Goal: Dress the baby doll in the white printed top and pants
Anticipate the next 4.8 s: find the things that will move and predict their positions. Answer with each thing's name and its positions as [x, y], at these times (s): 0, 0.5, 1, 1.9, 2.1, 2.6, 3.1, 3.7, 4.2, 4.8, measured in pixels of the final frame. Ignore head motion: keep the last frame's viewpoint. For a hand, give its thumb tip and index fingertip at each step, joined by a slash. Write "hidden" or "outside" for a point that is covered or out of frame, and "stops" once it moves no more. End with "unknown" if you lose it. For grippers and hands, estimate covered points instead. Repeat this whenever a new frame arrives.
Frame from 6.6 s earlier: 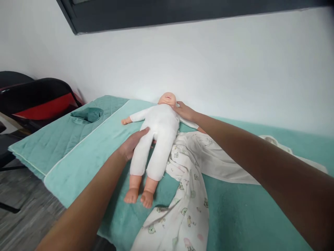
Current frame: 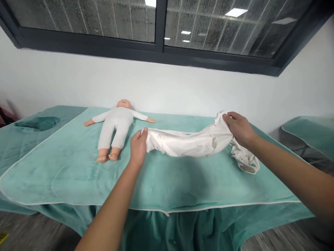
white baby top with teal print: hidden [190, 144] [175, 149] [172, 164] [174, 152] [178, 147] [173, 137] [168, 137] stops

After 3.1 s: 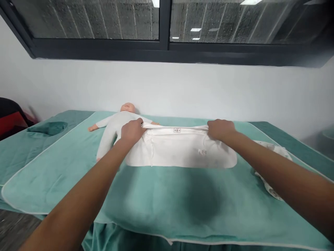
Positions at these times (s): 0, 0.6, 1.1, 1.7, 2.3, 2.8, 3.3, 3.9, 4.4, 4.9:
left hand: [146, 126]/[142, 125] [164, 135]/[165, 133] [165, 135]/[166, 125] [168, 133]/[166, 127] [185, 145]/[186, 140] [185, 145]/[186, 141] [184, 145]/[186, 141] [184, 145]/[186, 141] [185, 145]/[186, 141] [170, 133]/[171, 132]
right hand: [209, 130]/[208, 129] [175, 139]/[170, 134] [183, 134]/[184, 128] [182, 131]/[182, 129] [204, 137]/[204, 140] [207, 128]/[207, 128] [202, 137]/[203, 133] [213, 128]/[216, 125] [195, 128]/[196, 124] [184, 136]/[182, 131]

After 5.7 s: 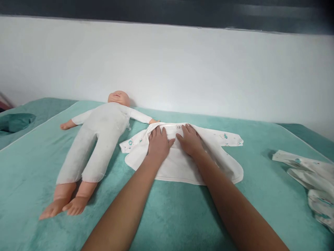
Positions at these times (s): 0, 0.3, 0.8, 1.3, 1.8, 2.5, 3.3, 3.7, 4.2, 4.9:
left hand: [173, 139]/[166, 129] [174, 138]/[166, 132] [137, 136]/[139, 135] [135, 131]/[140, 124] [173, 186]/[171, 175] [168, 188]/[167, 190] [167, 138]/[165, 131] [170, 139]/[166, 131] [172, 140]/[165, 136] [168, 141]/[167, 141]
right hand: [179, 134]/[182, 127] [178, 135]/[180, 128] [169, 141]/[171, 132] [165, 145]/[165, 135] [169, 141]/[161, 135] [163, 142]/[162, 134] [187, 134]/[187, 126] [184, 133]/[187, 126] [176, 139]/[181, 130] [170, 150]/[171, 138]

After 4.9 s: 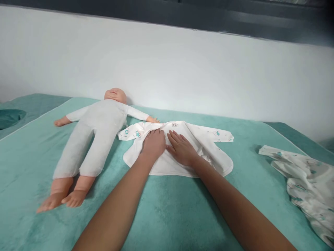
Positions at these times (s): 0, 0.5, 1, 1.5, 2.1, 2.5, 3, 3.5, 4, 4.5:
baby doll: [101, 123] [101, 123] [101, 123] [101, 123] [101, 123] [100, 125] [127, 110] [187, 141] [188, 145] [187, 141]
white baby top with teal print: [175, 149] [176, 149] [174, 149] [172, 152] [172, 152] [172, 152] [172, 152] [172, 152] [172, 152] [156, 155]
left hand: [164, 138]/[163, 138] [185, 154]/[182, 141] [182, 176]/[176, 156] [172, 195]/[168, 175] [70, 159]/[71, 147] [76, 121]/[94, 125] [103, 117]/[114, 111] [185, 151]/[181, 139] [170, 143]/[171, 147] [150, 132]/[150, 132]
right hand: [166, 146]/[168, 135] [182, 142]/[186, 133] [184, 150]/[186, 138] [187, 169]/[190, 151] [146, 128]/[147, 122] [108, 101]/[113, 106] [123, 62]/[127, 69] [185, 110]/[191, 102] [152, 134]/[152, 128] [157, 122]/[159, 121]

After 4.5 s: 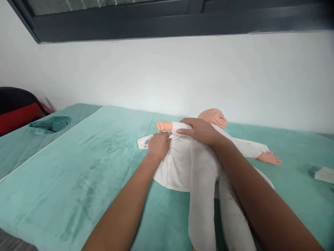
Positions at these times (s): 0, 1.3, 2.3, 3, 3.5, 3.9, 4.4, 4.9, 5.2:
baby doll: [211, 153] [211, 152] [196, 154] [199, 156] stops
white baby top with teal print: [175, 164] [176, 162] [172, 160] [185, 156] stops
left hand: [169, 139]/[169, 139] [177, 139]/[178, 141] [189, 133]/[189, 138] [177, 156]/[176, 150] stops
right hand: [179, 130]/[180, 129] [235, 141]/[236, 145] [209, 146]/[216, 135] [216, 148]/[212, 155] [214, 150]/[209, 156] unknown

